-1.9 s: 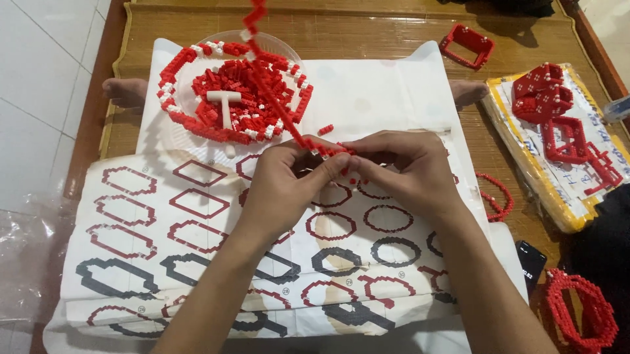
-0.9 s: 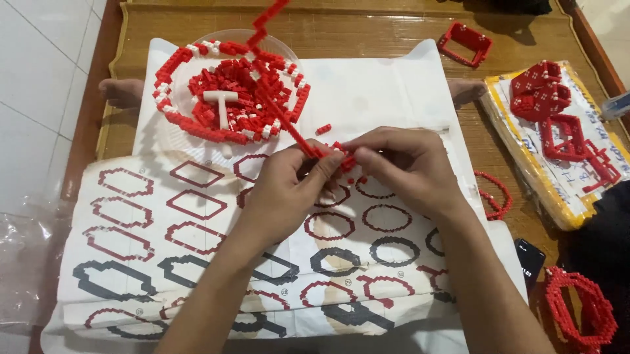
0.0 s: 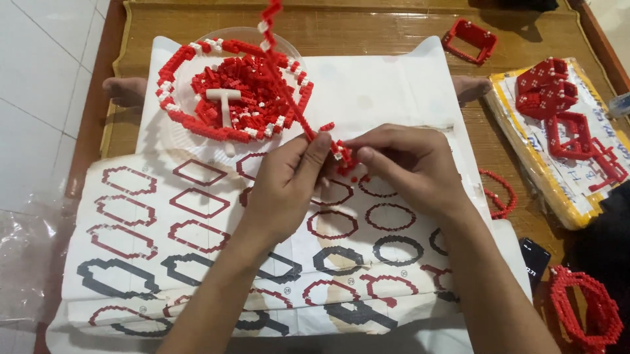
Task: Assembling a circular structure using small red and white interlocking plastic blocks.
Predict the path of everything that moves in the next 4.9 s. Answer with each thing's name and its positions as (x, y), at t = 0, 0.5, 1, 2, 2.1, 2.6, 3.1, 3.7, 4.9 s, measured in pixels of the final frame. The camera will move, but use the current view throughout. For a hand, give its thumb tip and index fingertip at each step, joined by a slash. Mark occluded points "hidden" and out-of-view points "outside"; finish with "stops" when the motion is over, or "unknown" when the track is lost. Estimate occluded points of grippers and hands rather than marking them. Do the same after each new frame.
long red and white block strip: (286, 94) (269, 133) (249, 175) (250, 175) (260, 179) (255, 158) (262, 166) (268, 178) (264, 161)
left hand: (326, 137)/(336, 174) (348, 154)/(353, 170) (352, 159)/(362, 172) (352, 154)/(361, 170) (364, 171)/(373, 187) (347, 150)/(355, 183) (350, 165)/(353, 168) (353, 167)/(357, 165) (348, 164)/(350, 157)
right hand: (359, 152)/(346, 142) (362, 157)/(355, 148) (365, 159)/(361, 151) (359, 162)/(350, 152) (355, 161)/(348, 150) (357, 158)/(348, 152) (362, 152)/(355, 146) (367, 147)/(361, 145) (358, 146)/(349, 144)

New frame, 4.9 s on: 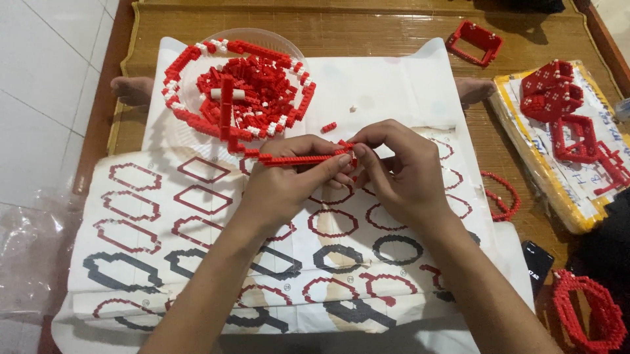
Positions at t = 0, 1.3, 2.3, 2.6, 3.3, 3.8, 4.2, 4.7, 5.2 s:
long red and white block strip: (266, 159) (265, 158) (279, 153) (284, 156) (287, 149) (286, 147) (295, 142) (305, 140) (302, 134)
left hand: (348, 163)/(351, 156) (358, 160)/(356, 157) (354, 161)/(349, 156) (360, 169)/(358, 163) (347, 154)/(347, 155) (339, 148)/(341, 146) (341, 150)/(342, 156) (341, 149)/(343, 151) (332, 137)/(352, 144)
right hand: (359, 145)/(350, 144) (363, 155)/(351, 146) (365, 152)/(358, 144) (358, 147)/(354, 136) (358, 147)/(355, 142) (359, 150)/(352, 139) (361, 145)/(353, 143) (361, 148)/(359, 141) (361, 140)/(353, 131)

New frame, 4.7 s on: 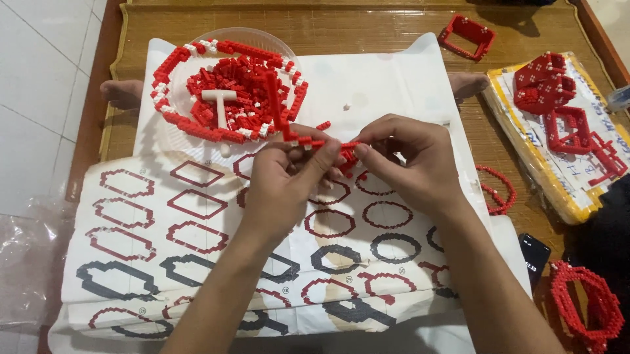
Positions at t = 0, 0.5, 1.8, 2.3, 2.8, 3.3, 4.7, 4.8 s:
long red and white block strip: (298, 141) (294, 135) (308, 137) (317, 142) (312, 138) (320, 142) (311, 149) (311, 148)
left hand: (334, 149)/(337, 151) (325, 137)/(346, 144) (335, 147)/(341, 146) (346, 157)/(346, 150) (341, 152)/(340, 139) (353, 163)/(352, 155) (341, 152)/(343, 147) (340, 154)/(340, 149)
right hand: (355, 147)/(352, 140) (354, 139)/(347, 130) (350, 149)/(342, 142) (353, 148)/(348, 143) (347, 148)/(335, 142) (352, 145)/(346, 138) (350, 145)/(342, 139) (349, 147)/(340, 142)

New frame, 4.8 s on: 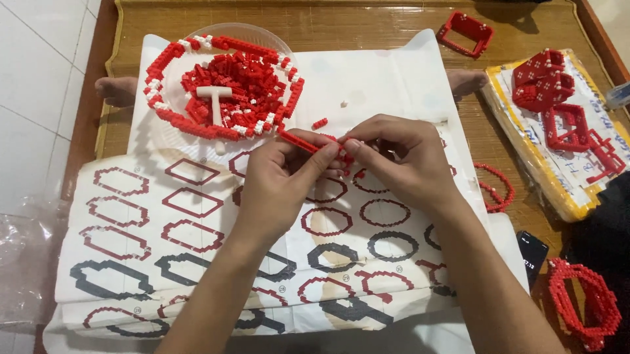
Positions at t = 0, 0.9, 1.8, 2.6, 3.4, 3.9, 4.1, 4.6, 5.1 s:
long red and white block strip: (307, 146) (308, 150) (314, 151) (310, 146) (315, 144) (322, 155) (318, 150) (335, 147) (337, 140)
left hand: (337, 151)/(337, 146) (332, 160)/(332, 153) (325, 156)/(332, 152) (336, 150)/(328, 143) (336, 147)/(331, 138) (345, 158)/(339, 153) (329, 147)/(332, 143) (334, 147)/(337, 144) (324, 146)/(329, 131)
right hand: (346, 145)/(337, 139) (345, 156)/(340, 148) (348, 158)/(343, 154) (347, 150)/(335, 144) (345, 150)/(338, 139) (349, 142)/(344, 139) (350, 143)/(345, 127) (351, 142)/(346, 139) (347, 145)/(339, 138)

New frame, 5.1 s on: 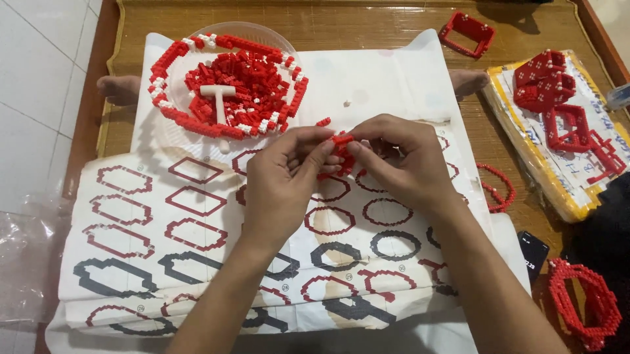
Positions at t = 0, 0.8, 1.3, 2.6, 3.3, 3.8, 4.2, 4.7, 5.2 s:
small heap of loose red blocks: (344, 161) (344, 161) (363, 150) hidden hidden hidden hidden (286, 144) (283, 144)
left hand: (328, 145)/(332, 130) (334, 158)/(329, 145) (382, 179)/(398, 143) (319, 161)/(332, 140) (312, 149)/(324, 134) (307, 150)/(324, 140) (309, 147)/(325, 130) (282, 184)/(269, 158) (255, 177)/(253, 156)
right hand: (350, 144)/(342, 137) (351, 142)/(349, 129) (425, 101)/(415, 89) (354, 105)/(343, 95) (385, 91)/(370, 77) (406, 60)/(396, 50) (406, 60)/(395, 53) (310, 153)/(310, 137) (297, 161)/(291, 153)

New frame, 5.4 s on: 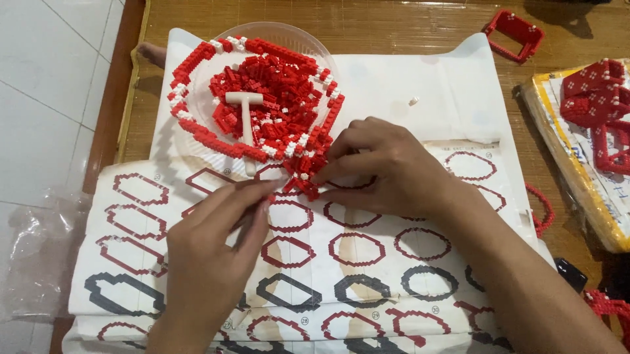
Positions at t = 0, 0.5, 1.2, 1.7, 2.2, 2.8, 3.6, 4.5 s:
tiny red block: (271, 199) (268, 201) (352, 237) (355, 234) (356, 232) (357, 233) (356, 232) hidden
small red brick: hidden (284, 198) (377, 235) (362, 233) (362, 232) (363, 233) (361, 232) hidden
left hand: (266, 208)/(279, 176) (266, 222)/(274, 206) (348, 244)/(356, 234) (348, 239)/(353, 230) stops
right hand: (320, 199)/(315, 184) (290, 199)/(294, 191) (381, 236)/(378, 222) (371, 237)/(365, 226) (366, 235)/(363, 227) (366, 236)/(363, 229) (366, 236)/(363, 228) (365, 237)/(362, 235)

